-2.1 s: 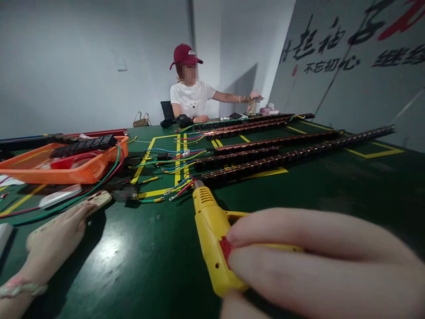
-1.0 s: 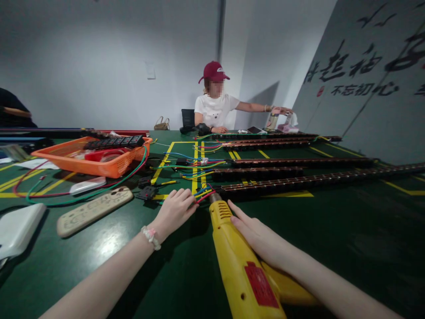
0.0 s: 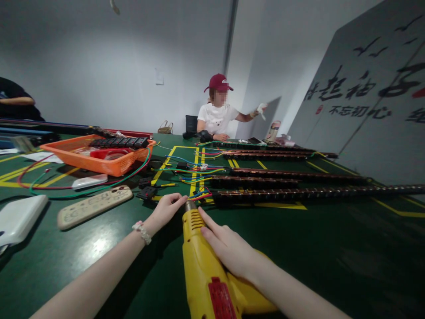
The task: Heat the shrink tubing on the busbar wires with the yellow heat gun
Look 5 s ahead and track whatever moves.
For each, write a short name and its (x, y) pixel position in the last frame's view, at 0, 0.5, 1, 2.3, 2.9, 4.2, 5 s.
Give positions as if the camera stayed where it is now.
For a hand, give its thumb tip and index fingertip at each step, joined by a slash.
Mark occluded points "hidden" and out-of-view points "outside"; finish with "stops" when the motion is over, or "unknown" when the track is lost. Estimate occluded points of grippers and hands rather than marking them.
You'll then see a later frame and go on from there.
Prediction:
yellow heat gun: (206, 270) (228, 261) (235, 257) (211, 268) (232, 257) (211, 268) (226, 257)
left hand: (188, 197)/(181, 207) (189, 203)/(187, 212) (179, 198)/(176, 207) (188, 201)/(181, 211) stops
right hand: (203, 225)/(202, 209) (226, 217)/(223, 204) (232, 216)/(229, 202) (209, 226)/(205, 209) (231, 216)/(226, 201) (210, 227)/(207, 208) (226, 215)/(224, 199)

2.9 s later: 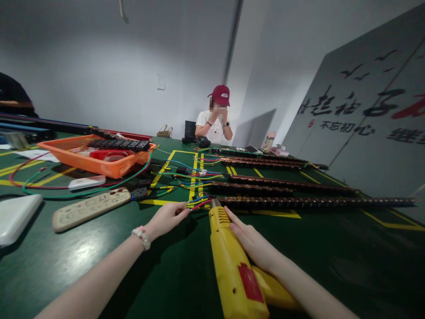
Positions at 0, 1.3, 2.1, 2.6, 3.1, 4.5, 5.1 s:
yellow heat gun: (233, 263) (213, 274) (227, 263) (204, 282) (204, 279) (227, 263) (209, 280)
left hand: (191, 210)/(182, 219) (190, 208)/(184, 218) (190, 207)/(184, 218) (189, 207)/(185, 216) (190, 205)/(183, 214) (188, 208)/(188, 208) (187, 208)/(189, 207)
right hand: (232, 222)/(227, 207) (213, 232)/(209, 213) (228, 221)/(225, 205) (205, 231)/(203, 211) (205, 233)/(204, 213) (230, 222)/(229, 207) (210, 233)/(207, 215)

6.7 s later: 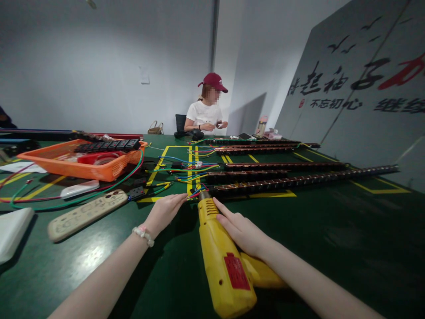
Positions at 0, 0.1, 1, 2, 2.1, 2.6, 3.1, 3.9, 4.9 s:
yellow heat gun: (222, 254) (217, 257) (208, 259) (212, 258) (218, 255) (230, 246) (227, 254) (209, 263) (232, 247)
right hand: (218, 212)/(216, 198) (211, 216)/(210, 201) (206, 219)/(203, 202) (209, 217)/(207, 200) (213, 214)/(211, 198) (227, 208)/(225, 195) (222, 212)/(220, 198) (206, 221)/(202, 203) (228, 209)/(225, 195)

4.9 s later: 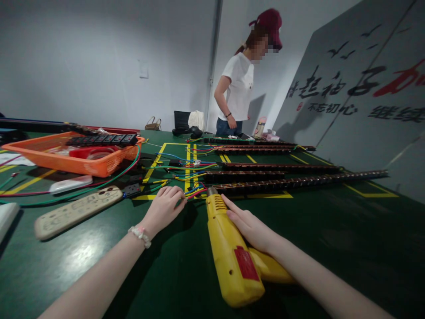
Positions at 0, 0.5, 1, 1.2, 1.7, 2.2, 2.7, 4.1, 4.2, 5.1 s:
yellow heat gun: (230, 248) (225, 259) (207, 265) (206, 266) (225, 253) (229, 247) (217, 262) (230, 248) (231, 248) (207, 267)
right hand: (227, 210)/(223, 195) (219, 216)/(216, 200) (202, 221)/(198, 204) (203, 222)/(198, 204) (220, 212)/(217, 198) (227, 209)/(222, 194) (213, 218)/(209, 202) (227, 210)/(221, 195) (226, 209)/(222, 195) (202, 223)/(199, 205)

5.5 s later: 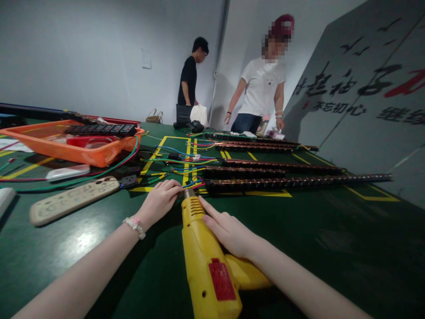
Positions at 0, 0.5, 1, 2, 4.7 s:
yellow heat gun: (205, 257) (226, 242) (220, 249) (206, 258) (197, 249)
right hand: (204, 214)/(201, 197) (225, 205)/(221, 189) (218, 208)/(214, 193) (205, 215)/(202, 198) (210, 232)/(208, 237)

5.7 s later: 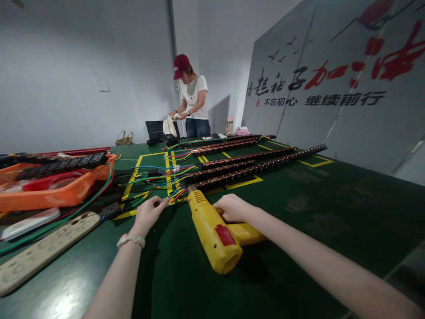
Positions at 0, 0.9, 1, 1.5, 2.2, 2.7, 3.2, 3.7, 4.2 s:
yellow heat gun: (212, 230) (202, 241) (200, 242) (196, 248) (211, 231) (212, 235) (201, 251) (198, 246) (211, 231)
right hand: (221, 215)/(216, 215) (206, 222)/(195, 209) (206, 221)/(188, 201) (203, 230)/(178, 208) (216, 216)/(196, 196) (215, 219)/(193, 199) (202, 231)/(176, 211) (204, 227)/(180, 207) (214, 216)/(194, 197)

